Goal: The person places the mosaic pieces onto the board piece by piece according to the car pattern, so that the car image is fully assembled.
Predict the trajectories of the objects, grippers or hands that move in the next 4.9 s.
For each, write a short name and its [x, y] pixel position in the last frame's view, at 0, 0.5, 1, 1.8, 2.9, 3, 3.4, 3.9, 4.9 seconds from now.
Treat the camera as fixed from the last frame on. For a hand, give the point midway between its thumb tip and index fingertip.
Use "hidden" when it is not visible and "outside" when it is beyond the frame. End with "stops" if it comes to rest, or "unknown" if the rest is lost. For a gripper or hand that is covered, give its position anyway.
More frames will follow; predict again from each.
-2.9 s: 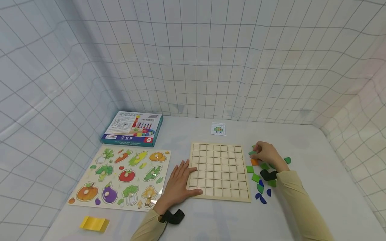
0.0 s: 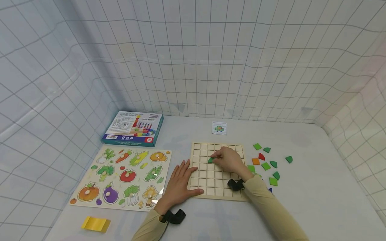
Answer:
light green square tile: [257, 146] [257, 146] [257, 146] [257, 146] [256, 145] [256, 145] [255, 145] [231, 153] [218, 160]
right hand: [206, 159] [218, 158] [246, 146] [254, 147] [251, 146] [251, 146] [249, 144] [226, 154] [213, 160]

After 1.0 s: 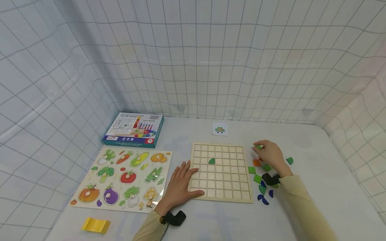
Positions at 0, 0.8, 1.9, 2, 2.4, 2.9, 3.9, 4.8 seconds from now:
light green square tile: [259, 147] [258, 147] [257, 146] [256, 146] [256, 146] [232, 154] [219, 161] [218, 161]
right hand: [247, 147] [255, 148] [252, 147] [251, 147] [250, 145] [227, 155] [214, 161] [213, 160]

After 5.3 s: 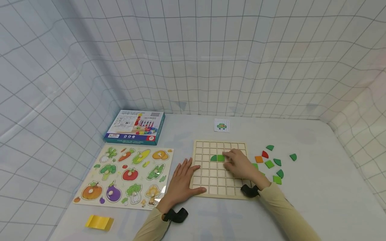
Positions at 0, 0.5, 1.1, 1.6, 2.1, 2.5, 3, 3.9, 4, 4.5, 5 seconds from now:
dark green quarter-circle tile: [270, 147] [270, 147] [271, 148] [274, 150] [275, 151] [276, 152] [264, 151] [234, 157] [231, 157] [228, 158] [228, 158]
right hand: [217, 159] [234, 155] [262, 149] [265, 152] [268, 153] [269, 154] [255, 152] [228, 158] [226, 158] [222, 158] [222, 158]

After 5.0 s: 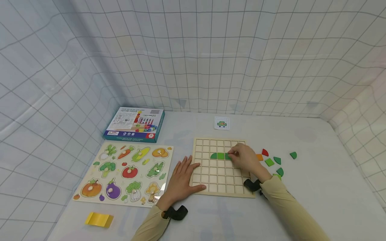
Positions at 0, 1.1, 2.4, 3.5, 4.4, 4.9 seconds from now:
right hand: [222, 156] [224, 159] [243, 151] [267, 160] [270, 164] [271, 164]

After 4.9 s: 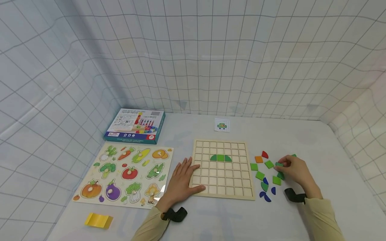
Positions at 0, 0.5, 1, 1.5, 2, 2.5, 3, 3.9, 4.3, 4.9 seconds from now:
dark green quarter-circle tile: [279, 164] [276, 159] [243, 160] [221, 164] [209, 164] [204, 164] stops
right hand: [271, 166] [266, 160] [235, 162] [215, 166] [204, 163] [199, 164] [201, 163] [200, 167] [213, 163] [253, 158]

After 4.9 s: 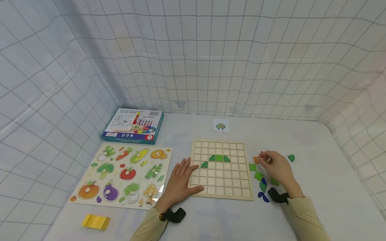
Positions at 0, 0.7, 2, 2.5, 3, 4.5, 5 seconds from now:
light green square tile: [267, 164] [268, 163] [261, 162] [231, 163] [215, 165] [211, 164] [212, 165]
right hand: [252, 159] [261, 165] [254, 162] [226, 165] [210, 165] [207, 164] [210, 164]

